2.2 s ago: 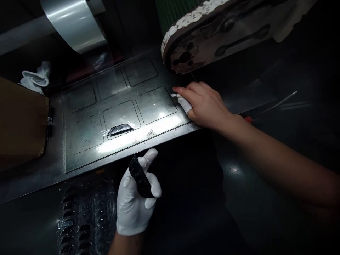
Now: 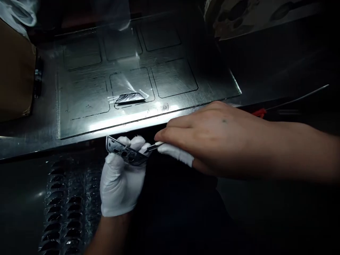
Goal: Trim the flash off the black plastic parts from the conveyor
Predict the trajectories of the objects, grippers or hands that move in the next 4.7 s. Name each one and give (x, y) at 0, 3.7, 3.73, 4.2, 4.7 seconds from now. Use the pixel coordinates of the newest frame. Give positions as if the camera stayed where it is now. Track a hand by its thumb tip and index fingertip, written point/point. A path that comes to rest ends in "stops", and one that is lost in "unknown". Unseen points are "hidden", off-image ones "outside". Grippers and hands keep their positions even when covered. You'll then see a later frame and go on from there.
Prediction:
white-handled trimming knife: (157, 146) (224, 71) stops
red air blow gun: (259, 113) (209, 158) (212, 159) (211, 159) (214, 154)
left hand: (111, 151)/(123, 141) (154, 137)/(154, 135) (154, 137)/(154, 136) (152, 139)/(153, 139) (152, 136)/(152, 136)
right hand: (171, 141)/(162, 142) (205, 162)/(207, 167) (206, 163)/(208, 166) (205, 163)/(208, 166) (207, 161)/(207, 161)

